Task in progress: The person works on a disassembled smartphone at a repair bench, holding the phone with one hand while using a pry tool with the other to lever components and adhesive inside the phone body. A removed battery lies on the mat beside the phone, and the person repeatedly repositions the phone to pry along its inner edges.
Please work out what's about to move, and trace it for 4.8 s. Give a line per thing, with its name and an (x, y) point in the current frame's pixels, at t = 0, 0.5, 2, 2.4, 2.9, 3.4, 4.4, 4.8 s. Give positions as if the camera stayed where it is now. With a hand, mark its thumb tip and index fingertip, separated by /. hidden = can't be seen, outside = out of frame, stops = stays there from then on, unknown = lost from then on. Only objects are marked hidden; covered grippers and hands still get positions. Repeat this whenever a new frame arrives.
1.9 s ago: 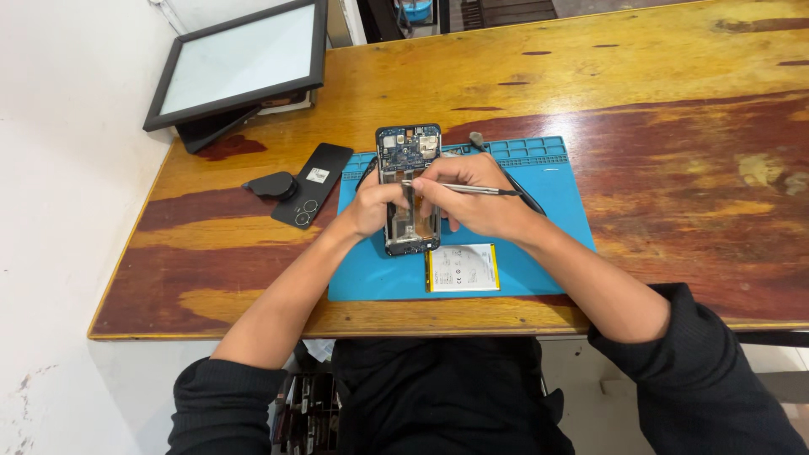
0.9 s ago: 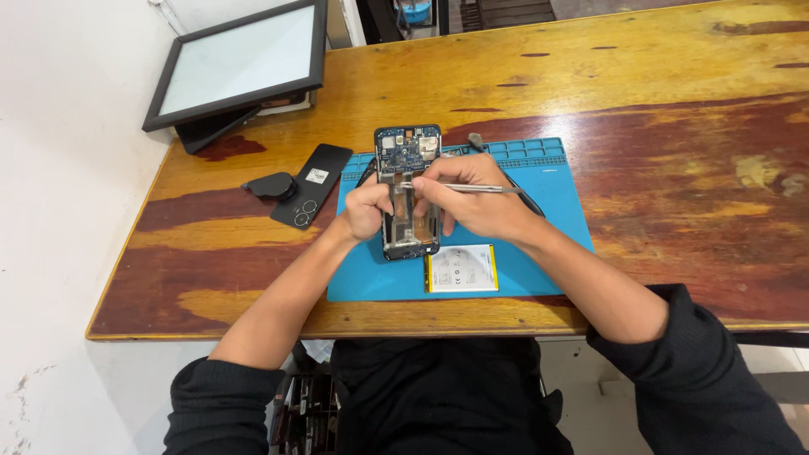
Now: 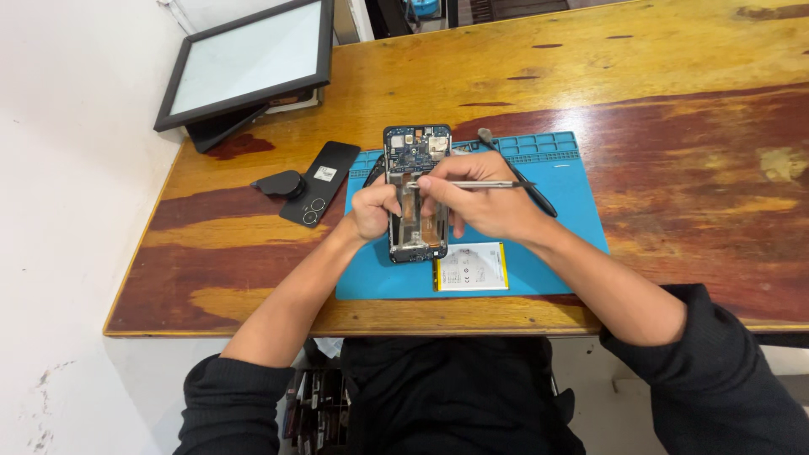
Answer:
opened smartphone body: (417, 193) (574, 113) (612, 124) (580, 116) (558, 152) (540, 167) (530, 169) (531, 166)
metal pry tool: (470, 185) (645, 95) (703, 79) (642, 92) (613, 120) (584, 141) (570, 154) (560, 162)
left hand: (394, 203)/(422, 201) (548, 126)/(581, 123) (632, 85)/(646, 92) (588, 104)/(587, 90) (567, 128)/(572, 120) (550, 149)/(556, 143) (538, 150)/(543, 148) (543, 151)/(544, 141)
right hand: (421, 184)/(422, 202) (600, 86)/(598, 109) (655, 78)/(646, 77) (605, 93)/(597, 90) (591, 123)/(587, 117) (569, 150)/(564, 142) (556, 162)/(551, 152) (552, 163)/(545, 156)

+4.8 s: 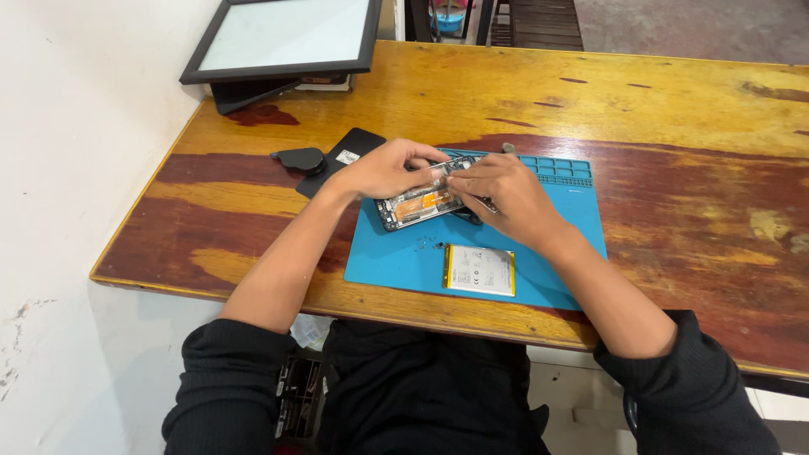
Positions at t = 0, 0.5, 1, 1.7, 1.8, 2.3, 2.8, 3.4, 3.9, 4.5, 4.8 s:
opened smartphone body: (429, 195) (432, 202) (435, 209) (425, 207) (425, 208) (422, 213) (418, 213) (412, 234) (406, 244) (395, 242) (393, 241)
metal pry tool: (475, 196) (488, 211) (490, 203) (473, 198) (472, 198) (471, 193) (459, 193) (458, 160) (445, 196) (440, 182) (445, 173)
left hand: (448, 173)/(458, 156) (451, 190)/(467, 164) (449, 180)/(472, 172) (437, 180)/(454, 177) (438, 181)/(450, 181) (433, 185)/(446, 186) (431, 184)/(434, 189) (423, 201)/(423, 207) (418, 209)/(421, 216) (407, 209)/(406, 215) (406, 210)/(402, 216)
right hand: (461, 196)/(450, 181) (465, 202)/(453, 182) (461, 199)/(458, 187) (451, 198)/(445, 187) (451, 197)/(446, 186) (449, 197)/(444, 187) (443, 195)/(439, 188) (436, 180)/(440, 184) (425, 207)/(425, 206) (418, 198)/(417, 200) (420, 188)/(418, 195)

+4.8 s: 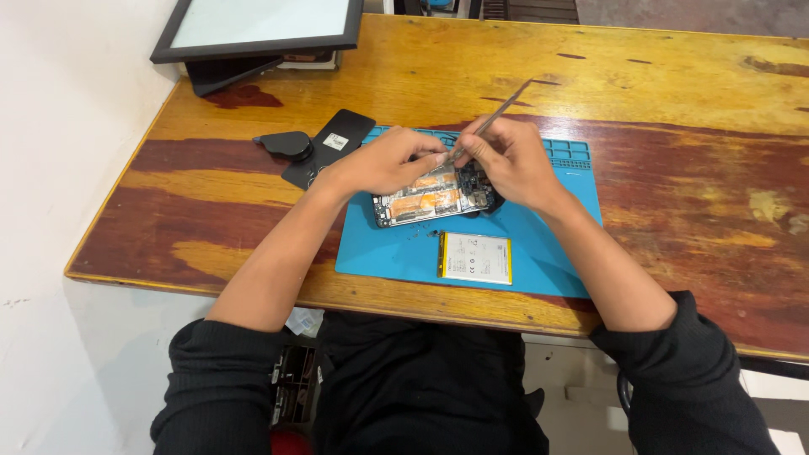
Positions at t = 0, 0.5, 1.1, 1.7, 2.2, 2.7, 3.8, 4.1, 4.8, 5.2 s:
opened smartphone body: (431, 193) (427, 158) (450, 125) (450, 91) (449, 84) (454, 84) (449, 88) (449, 89) (453, 93) (450, 96)
metal pry tool: (488, 121) (486, 166) (464, 166) (463, 147) (468, 144) (471, 143) (475, 147) (475, 151) (474, 146) (469, 153)
left hand: (445, 161)/(438, 169) (426, 123)/(433, 126) (425, 105)/(433, 104) (420, 99)/(439, 86) (416, 99)/(436, 82) (423, 102)/(444, 87) (418, 105)/(439, 95) (418, 105)/(439, 98) (420, 110)/(443, 105) (419, 113)/(439, 108)
right hand: (462, 138)/(459, 145) (453, 154)/(447, 141) (449, 159)/(443, 124) (456, 144)/(456, 140) (462, 144)/(461, 144) (461, 143)/(458, 139) (468, 142)/(464, 155) (468, 147)/(468, 153) (466, 140)/(461, 148) (463, 146)/(460, 149)

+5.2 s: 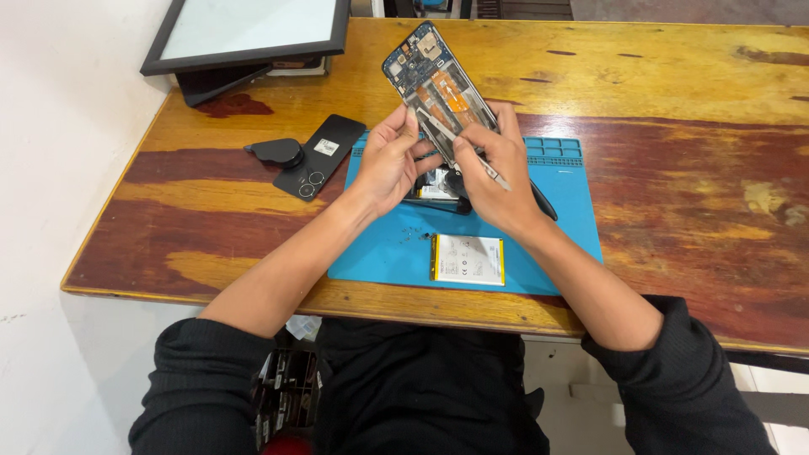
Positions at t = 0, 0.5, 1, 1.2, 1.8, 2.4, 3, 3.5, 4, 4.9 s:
opened smartphone body: (442, 95) (445, 96) (442, 101) (444, 101) (443, 105) (441, 104) (439, 108) stops
left hand: (413, 112)/(433, 106) (416, 114)/(437, 109) (415, 118)/(436, 113) (418, 117)/(439, 112) (414, 116)/(436, 111) (415, 119)/(436, 112) (412, 119)/(433, 115) (413, 123)/(435, 119) (411, 123)/(433, 118) (421, 132)/(439, 119)
right hand: (456, 141)/(454, 144) (457, 137)/(451, 149) (450, 142)/(450, 147) (454, 138)/(450, 147) (465, 146)/(460, 163) (458, 145)/(455, 157) (465, 149)/(466, 167) (456, 143)/(449, 164) (458, 148)/(459, 168) (458, 132)/(449, 157)

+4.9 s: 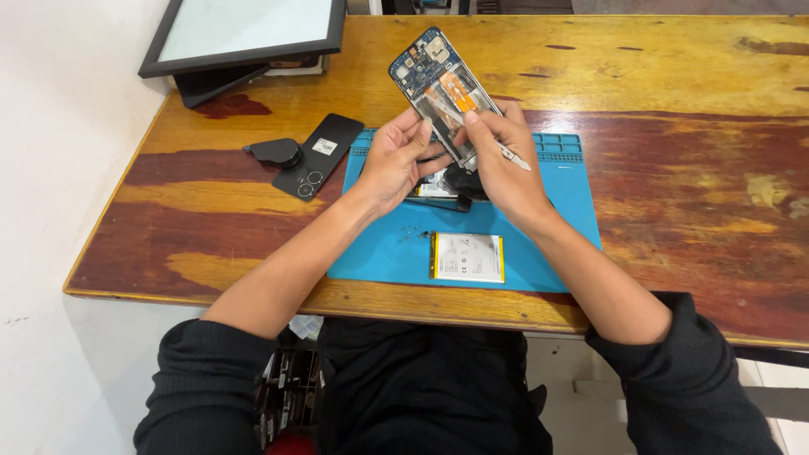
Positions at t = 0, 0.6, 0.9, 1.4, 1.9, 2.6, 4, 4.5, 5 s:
left hand: (428, 121)/(447, 106) (430, 124)/(447, 108) (434, 127)/(450, 110) (429, 124)/(447, 111) (430, 126)/(448, 113) (388, 101)/(398, 92) (417, 110)/(386, 72) (414, 108)/(404, 75) (419, 119)/(393, 74)
right hand: (469, 119)/(459, 146) (460, 132)/(457, 155) (460, 125)/(451, 141) (460, 128)/(456, 151) (460, 125)/(451, 139) (460, 124)/(452, 149) (453, 137)/(446, 147) (463, 133)/(454, 149) (455, 137)/(455, 135)

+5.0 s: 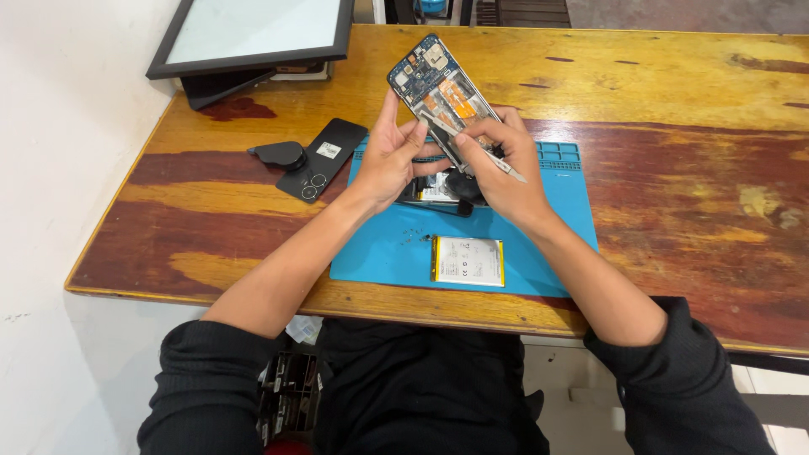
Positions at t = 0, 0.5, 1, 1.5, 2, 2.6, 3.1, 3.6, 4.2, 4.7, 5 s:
opened smartphone body: (445, 104) (445, 107) (449, 108) (445, 112) (446, 111) (446, 110) (448, 111) (444, 110) (438, 125) (447, 128) (447, 126)
metal pry tool: (471, 145) (474, 145) (473, 144) (477, 150) (478, 151) (472, 148) (471, 146) (479, 150) (483, 154) (492, 150) (497, 148)
left hand: (423, 123)/(397, 77) (424, 124)/(401, 81) (425, 126)/(409, 85) (424, 131)/(409, 90) (425, 130)/(411, 90) (425, 128)/(409, 88) (426, 130)/(412, 89) (423, 128)/(412, 89) (417, 116)/(422, 109) (430, 129)/(427, 106) (433, 131)/(428, 105)
right hand: (459, 142)/(459, 140) (459, 138)/(457, 135) (460, 142)/(458, 139) (459, 145)/(461, 148) (457, 142)/(462, 148) (456, 144)/(458, 145) (454, 140)/(454, 141) (463, 140)/(462, 146) (463, 146)/(467, 151) (469, 139)/(478, 150) (476, 137)/(484, 149)

